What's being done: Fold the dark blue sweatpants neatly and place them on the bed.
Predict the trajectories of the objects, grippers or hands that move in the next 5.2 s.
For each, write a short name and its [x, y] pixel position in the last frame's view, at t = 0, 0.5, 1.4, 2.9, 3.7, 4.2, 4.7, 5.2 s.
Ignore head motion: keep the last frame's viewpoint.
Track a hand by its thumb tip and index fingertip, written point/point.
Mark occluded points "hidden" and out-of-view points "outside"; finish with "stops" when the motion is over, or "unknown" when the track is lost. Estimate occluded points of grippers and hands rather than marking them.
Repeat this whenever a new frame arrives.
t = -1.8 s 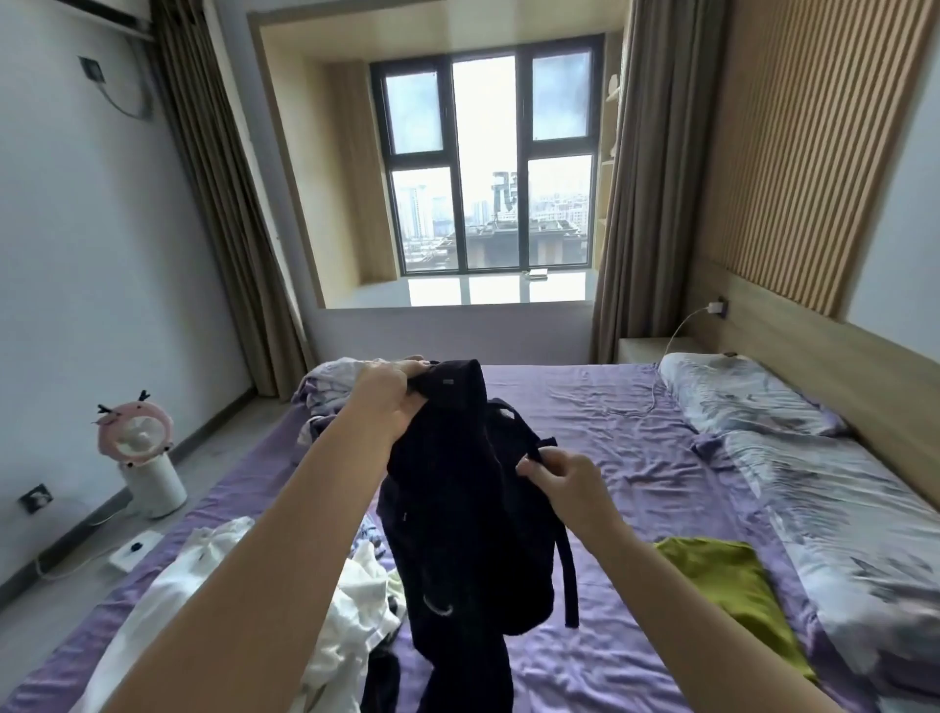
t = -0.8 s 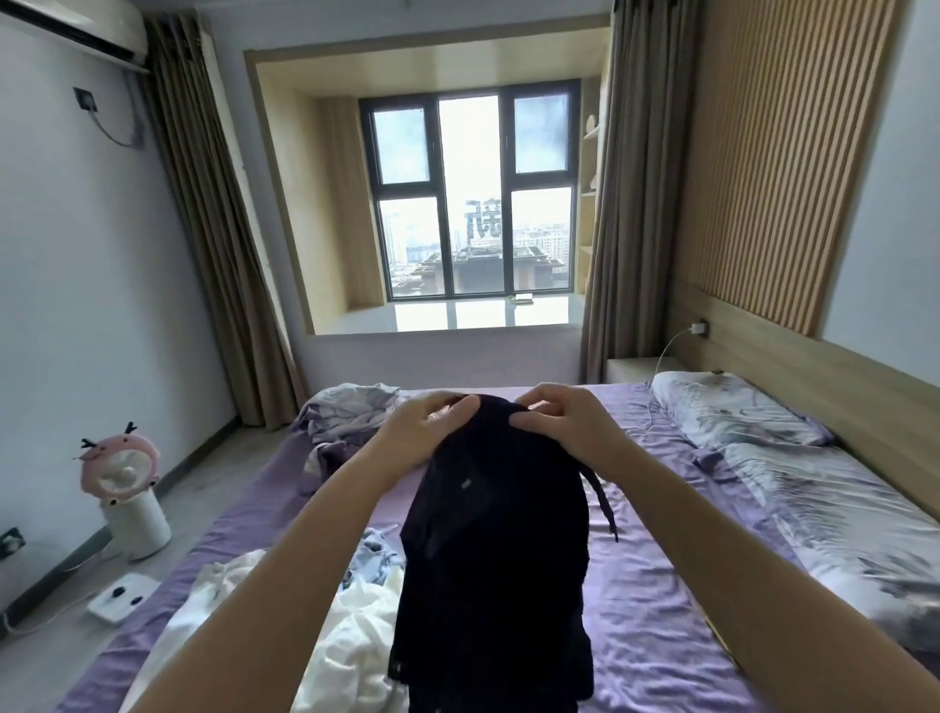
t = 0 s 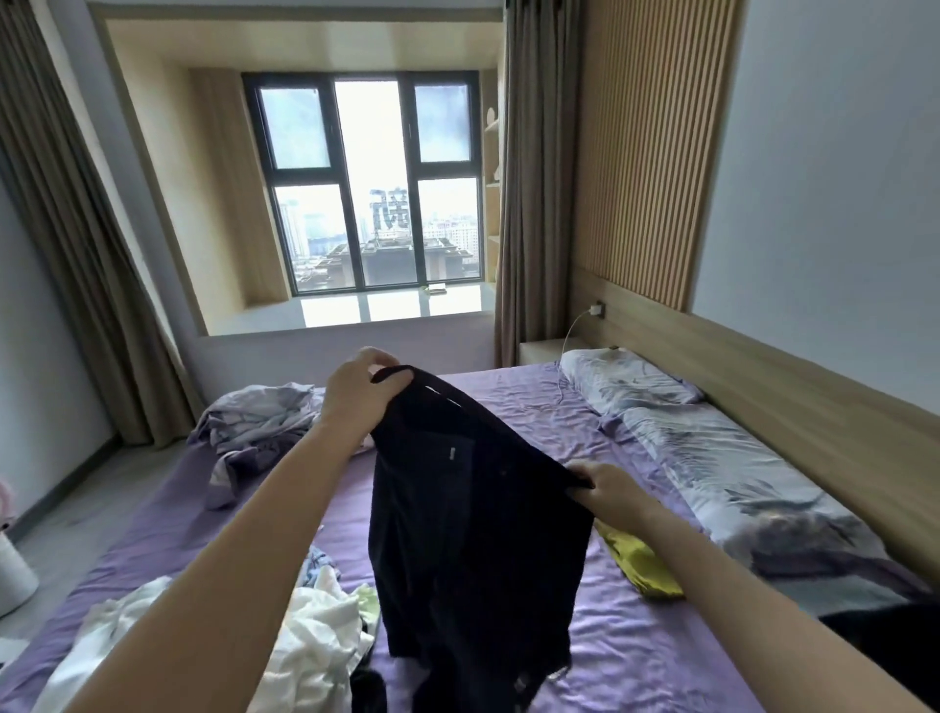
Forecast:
dark blue sweatpants: [473, 551] [484, 555] [568, 584] [559, 694] [573, 688] outside outside outside
left hand: [409, 371]/[399, 367] [397, 433]/[376, 438] [472, 466]/[480, 484] [531, 601]/[525, 585] [534, 607]/[529, 591] [560, 675]/[563, 667] [555, 676]/[562, 673] [565, 680]/[563, 680]
right hand: [563, 489]/[553, 481] [615, 405]/[601, 401] [680, 425]/[679, 418] [560, 616]/[554, 604] [574, 598]/[569, 587] [571, 683]/[570, 669] [568, 688]/[571, 671] [568, 692]/[574, 674]

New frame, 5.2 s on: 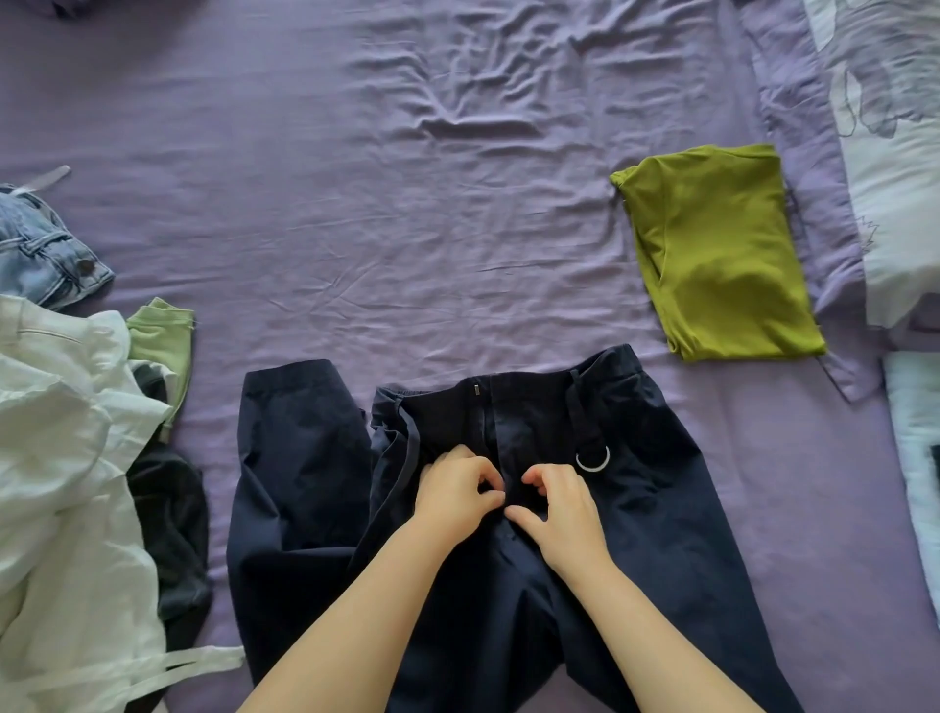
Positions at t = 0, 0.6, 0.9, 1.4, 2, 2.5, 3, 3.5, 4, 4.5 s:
dark blue sweatpants: [507, 573] [504, 561] [502, 551] [507, 541] outside hidden hidden hidden hidden hidden
left hand: [504, 486]/[502, 481] [489, 392]/[485, 392] [488, 389]/[475, 365] [488, 395]/[479, 407] [568, 443]/[579, 465] unknown
right hand: [505, 506]/[521, 474] [500, 500]/[523, 474] [500, 496]/[522, 473] [511, 384]/[518, 362] [617, 479]/[607, 467] unknown

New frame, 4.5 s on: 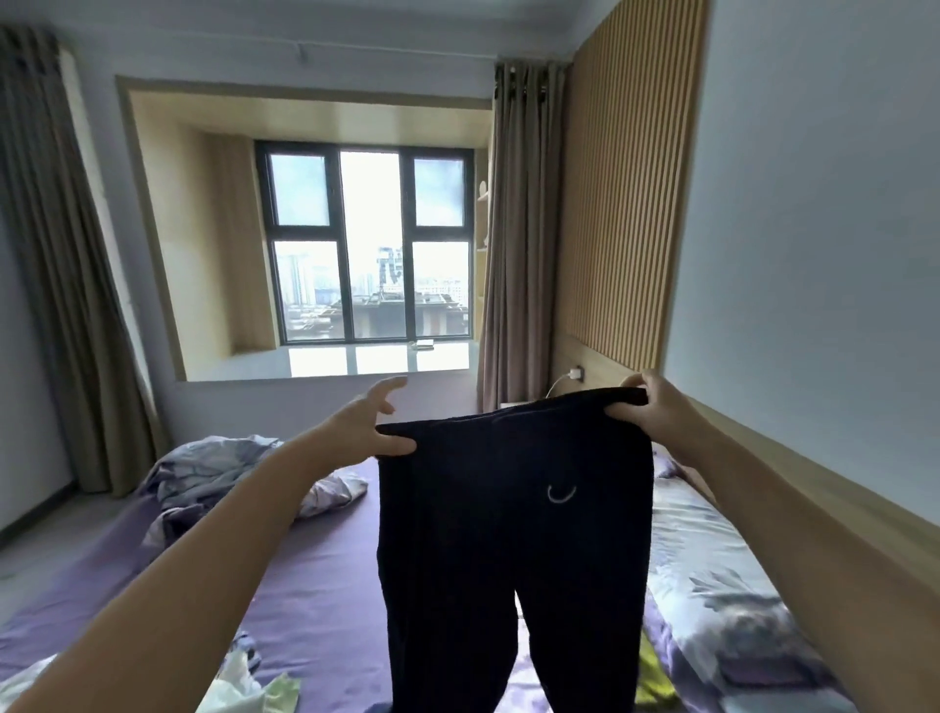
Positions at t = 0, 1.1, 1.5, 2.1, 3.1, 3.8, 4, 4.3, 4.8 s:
dark blue sweatpants: [517, 566] [517, 417] [510, 404] [506, 429] [466, 426] [438, 405] [444, 412] [443, 439] [450, 526]
left hand: [413, 444]/[415, 389] [418, 282]/[412, 275] [408, 246]/[399, 251] [406, 292]/[385, 295] [468, 325]/[465, 312] [368, 257]/[377, 245] [396, 282]/[391, 293] [394, 297]/[386, 301] [342, 355]/[326, 362]
right hand: [603, 407]/[613, 391] [603, 270]/[607, 265] [610, 255]/[601, 255] [582, 291]/[586, 293] [498, 323]/[486, 309] [466, 303]/[467, 301] [465, 309]/[465, 309] [469, 415]/[460, 397] [485, 464]/[475, 461]

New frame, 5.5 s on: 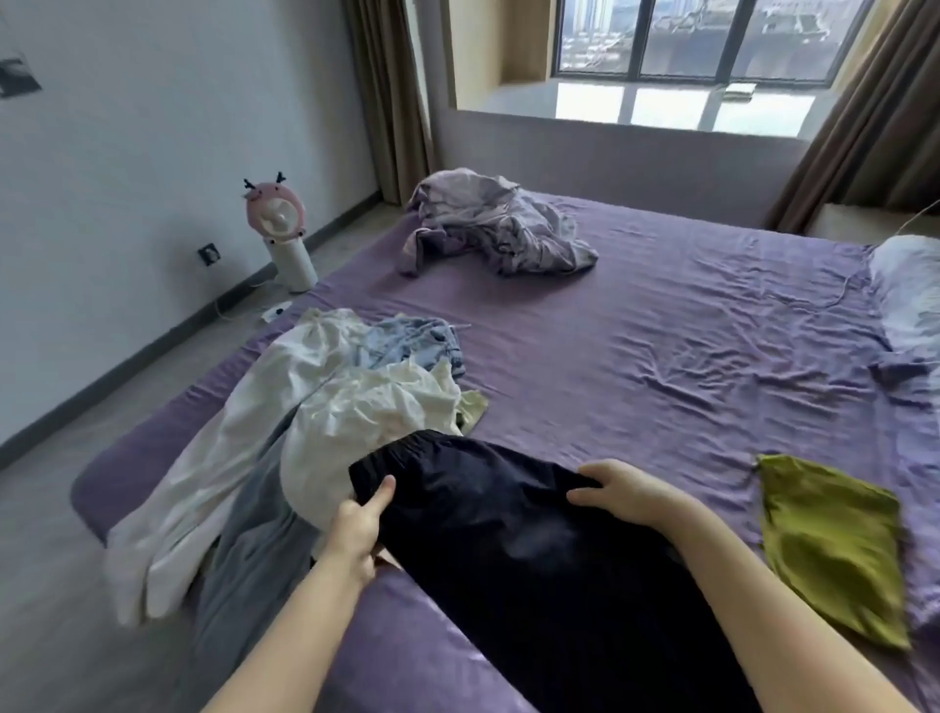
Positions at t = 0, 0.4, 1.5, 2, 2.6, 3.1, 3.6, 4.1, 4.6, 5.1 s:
dark blue sweatpants: [566, 588] [490, 555] [539, 579] [542, 606] [560, 580] [565, 586] [607, 626] [687, 667] [648, 662] [580, 616]
left hand: [398, 476]/[404, 483] [372, 472]/[370, 464] [491, 488]/[498, 482] [570, 551]/[559, 549] [627, 572]/[634, 550] [673, 617]/[662, 619] [714, 606]/[701, 598] [830, 710]/[824, 668] [728, 621]/[705, 610] [591, 534]/[571, 526]
right hand: [567, 494]/[570, 496] [509, 501]/[508, 496] [574, 533]/[575, 528] [654, 620]/[651, 625] [714, 644]/[712, 625] [763, 673]/[739, 711] outside outside [805, 674]/[817, 652] [690, 593]/[695, 591]

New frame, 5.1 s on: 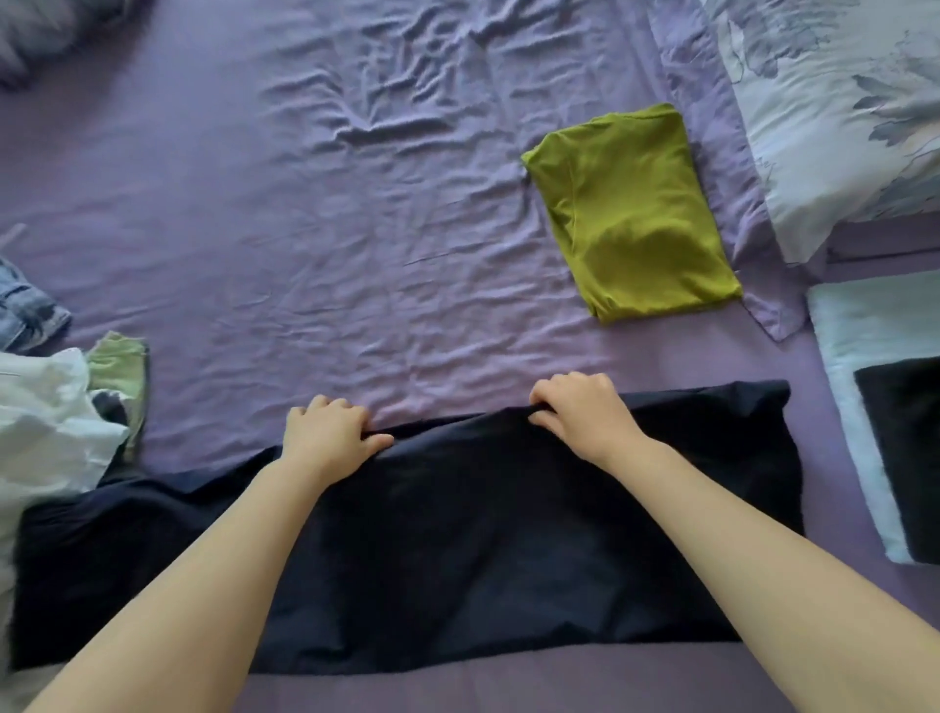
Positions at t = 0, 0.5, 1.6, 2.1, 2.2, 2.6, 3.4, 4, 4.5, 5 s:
dark blue sweatpants: [426, 544] [411, 528] [374, 535] [367, 523] [359, 522] [345, 517] [392, 516] [396, 504] [435, 505] [446, 511]
left hand: [388, 425]/[363, 430] [311, 438]/[297, 419] [284, 477]/[272, 428] [236, 470]/[197, 468] [218, 472]/[178, 477] [186, 486]/[175, 420] [379, 416]/[386, 373] [539, 521]/[528, 448] [619, 594]/[612, 575] [640, 594]/[641, 592]
right hand: [528, 410]/[532, 399] [388, 411]/[403, 384] [323, 406]/[336, 352] [324, 401]/[329, 369] [322, 400]/[327, 368] [313, 392]/[327, 361] [501, 374]/[538, 379] [709, 489]/[720, 442] [775, 545]/[798, 551] [781, 579]/[797, 579]

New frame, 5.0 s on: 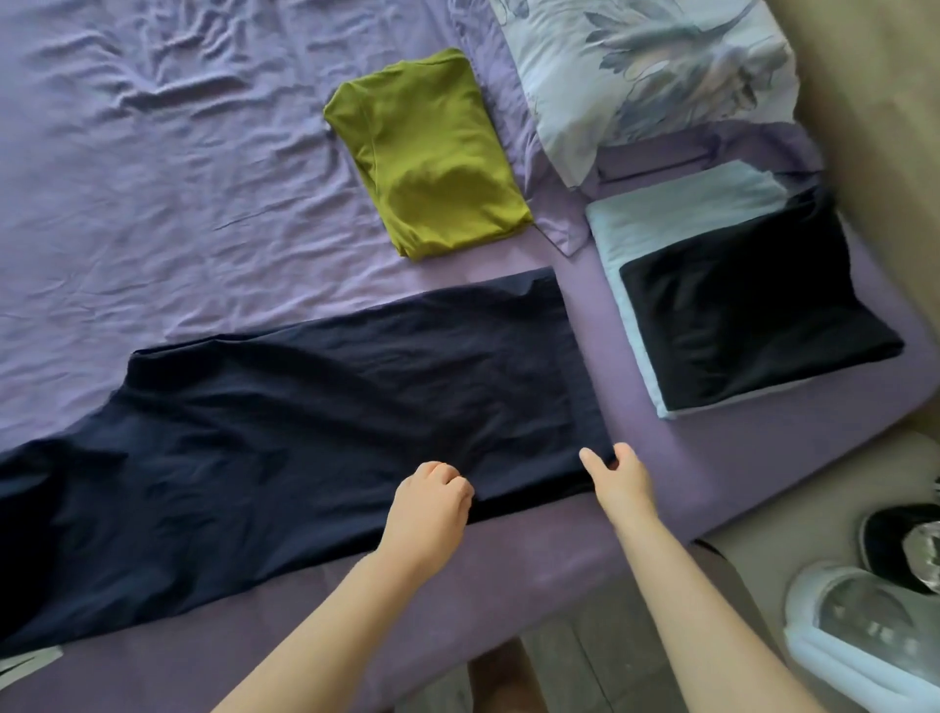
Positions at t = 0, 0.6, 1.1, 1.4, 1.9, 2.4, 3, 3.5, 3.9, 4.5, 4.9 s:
dark blue sweatpants: [279, 456] [298, 455] [294, 455] [309, 456] [271, 461] [286, 465] [240, 464] [217, 471] [194, 479] [108, 513] [306, 442]
left hand: [463, 487]/[471, 488] [501, 482]/[491, 469] [488, 504]/[490, 489] [460, 476]/[459, 458] [332, 483]/[310, 430] [213, 486]/[180, 442] [90, 537]/[56, 497] [70, 556]/[37, 500] outside outside [159, 473]/[177, 439]
right hand: [583, 450]/[602, 450] [613, 427]/[623, 448] [599, 459]/[619, 454] [620, 431]/[637, 431] [444, 411]/[454, 366] [262, 375]/[275, 342] [178, 341]/[177, 335] [128, 505]/[136, 444] [79, 530]/[84, 457] [13, 540]/[58, 478] [198, 453]/[208, 435]

